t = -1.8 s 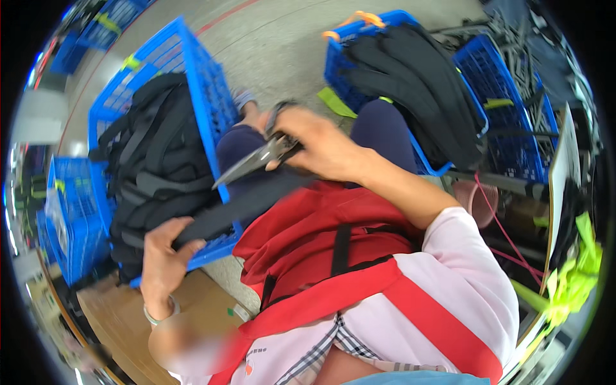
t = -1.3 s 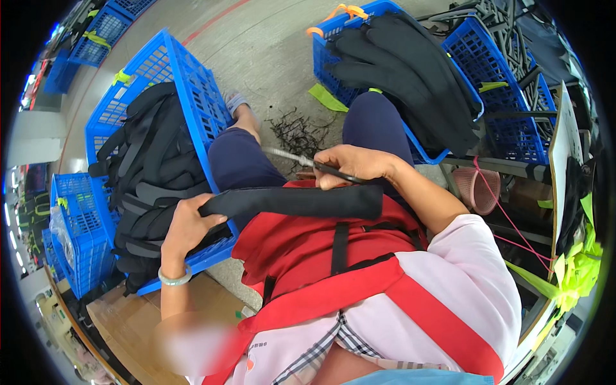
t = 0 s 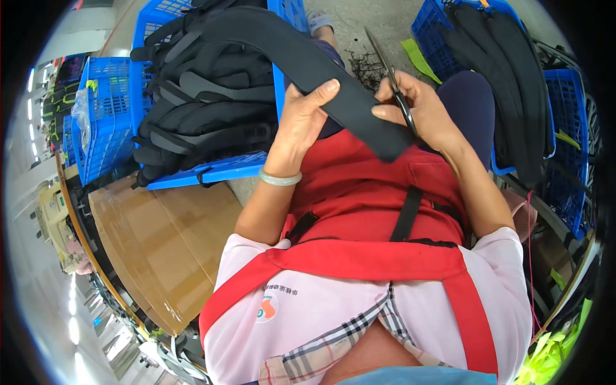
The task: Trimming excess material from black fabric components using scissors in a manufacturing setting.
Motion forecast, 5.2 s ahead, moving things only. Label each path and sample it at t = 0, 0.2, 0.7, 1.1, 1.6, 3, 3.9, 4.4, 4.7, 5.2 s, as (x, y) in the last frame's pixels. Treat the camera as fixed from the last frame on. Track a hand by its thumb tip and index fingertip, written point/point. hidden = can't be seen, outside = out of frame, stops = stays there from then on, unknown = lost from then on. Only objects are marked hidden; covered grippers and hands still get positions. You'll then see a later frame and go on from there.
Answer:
black padded fabric strap: (300, 58) (300, 56) (294, 46) (302, 27) (319, 9) (308, 36) (299, 30) (299, 26) (302, 30) (309, 28)
black-handled metal scissors: (395, 85) (381, 77) (392, 77) (403, 85) (409, 51) (404, 100) (395, 93) (393, 93) (389, 88) (386, 87)
left hand: (342, 89)/(339, 73) (351, 100)/(345, 87) (359, 104)/(354, 94) (375, 111)/(370, 107) (356, 65)/(388, 71) (359, 86)/(354, 71) (356, 88)/(354, 67) (344, 71)/(344, 59) (344, 72)/(344, 61) (345, 67)/(340, 59)
right hand: (376, 116)/(383, 105) (361, 101)/(370, 94) (374, 107)/(379, 101) (380, 108)/(386, 101) (392, 80)/(377, 69) (406, 153)/(420, 116) (391, 136)/(414, 114) (386, 132)/(409, 113) (381, 129)/(402, 113) (378, 125)/(403, 113)

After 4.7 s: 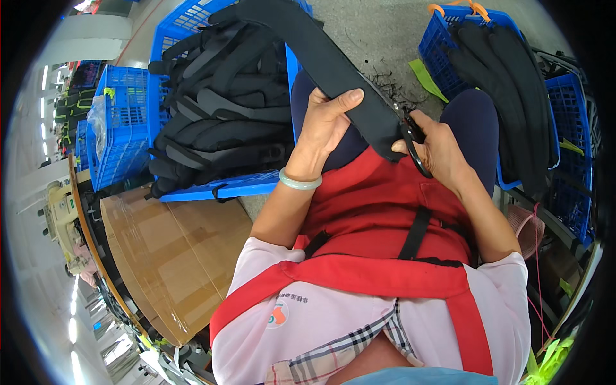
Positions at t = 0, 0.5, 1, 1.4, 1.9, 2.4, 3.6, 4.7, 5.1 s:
black padded fabric strap: (318, 54) (323, 52) (325, 53) (326, 58) (329, 63) (329, 65) (331, 70) stops
black-handled metal scissors: (398, 110) (395, 108) (394, 105) (390, 102) (391, 103) (390, 103) (388, 103) (381, 102) (379, 101)
left hand: (356, 95)/(356, 85) (357, 90)/(352, 82) (347, 82)/(345, 73) (354, 87)/(350, 78) (351, 83)/(346, 74) (351, 86)/(346, 77) (349, 87)/(345, 77) (346, 85)/(343, 78) (343, 83)/(336, 74)
right hand: (390, 149)/(410, 133) (388, 144)/(411, 133) (387, 138)/(410, 127) (380, 136)/(402, 128) (380, 137)/(402, 126) (379, 134)/(398, 124) (378, 137)/(398, 125) (372, 138)/(391, 126) (370, 144)/(390, 118)

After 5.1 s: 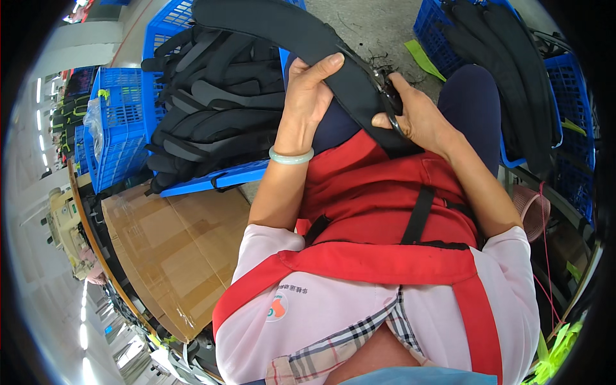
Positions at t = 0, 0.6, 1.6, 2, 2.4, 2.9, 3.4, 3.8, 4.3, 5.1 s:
black padded fabric strap: (321, 46) (322, 47) (325, 45) (337, 48) (351, 41) (362, 45) (360, 46) (360, 46) (366, 46) (421, 94)
black-handled metal scissors: (376, 75) (380, 78) (378, 72) (382, 64) (396, 60) (400, 62) (402, 64) (403, 68) (410, 70) (438, 39)
left hand: (337, 57)/(330, 49) (339, 58)/(335, 50) (342, 55)/(337, 47) (355, 60)/(350, 50) (373, 64)/(371, 50) (365, 49)/(357, 35) (364, 52)/(359, 37) (363, 50)/(358, 36) (374, 56)/(370, 42) (424, 83)/(418, 72)
right hand: (370, 118)/(388, 92) (371, 110)/(387, 98) (373, 108)/(392, 97) (381, 101)/(395, 94) (391, 96)/(404, 91) (399, 109)/(417, 89) (404, 115)/(421, 92) (404, 120)/(421, 92) (404, 107)/(416, 94) (416, 52)/(427, 56)

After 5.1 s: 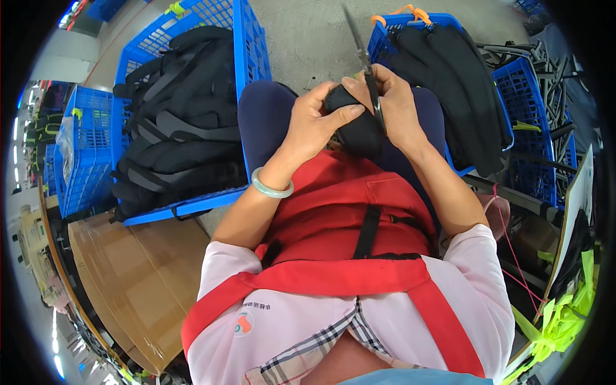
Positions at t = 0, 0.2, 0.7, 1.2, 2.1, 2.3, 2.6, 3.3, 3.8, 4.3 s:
black padded fabric strap: (354, 120) (343, 123) (342, 117) (344, 122) (357, 133) (360, 134) (367, 140) (375, 146) (376, 152) (378, 157)
black-handled metal scissors: (368, 69) (363, 60) (376, 109) (382, 110) (407, 115) (411, 118) (420, 121) (429, 120) (431, 111) (425, 106)
left hand: (356, 110)/(352, 101) (339, 104)/(342, 96) (327, 93)/(332, 88) (334, 95)/(341, 90) (362, 108)/(368, 104) (366, 111)/(372, 104) (376, 119)/(382, 109) (389, 131)/(398, 119) (398, 144)/(407, 133) (398, 151)/(406, 139)
right hand: (347, 83)/(360, 86) (355, 95)/(361, 90) (370, 156)/(395, 124) (379, 155)/(399, 127) (403, 157)/(423, 128) (412, 155)/(432, 131) (420, 157)/(439, 131) (431, 156)/(447, 123) (443, 138)/(451, 102) (447, 122)/(443, 85)

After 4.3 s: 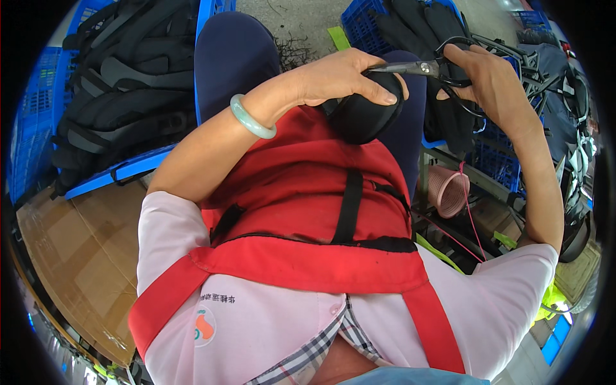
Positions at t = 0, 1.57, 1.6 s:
black padded fabric strap: (367, 111) outside outside
black-handled metal scissors: (427, 68) (362, 17) (367, 16)
left hand: (395, 107)/(402, 97) (298, 22)/(285, 1) (300, 23)/(289, 4)
right hand: (447, 90)/(452, 54) (338, 28)/(332, 41) (338, 27)/(334, 38)

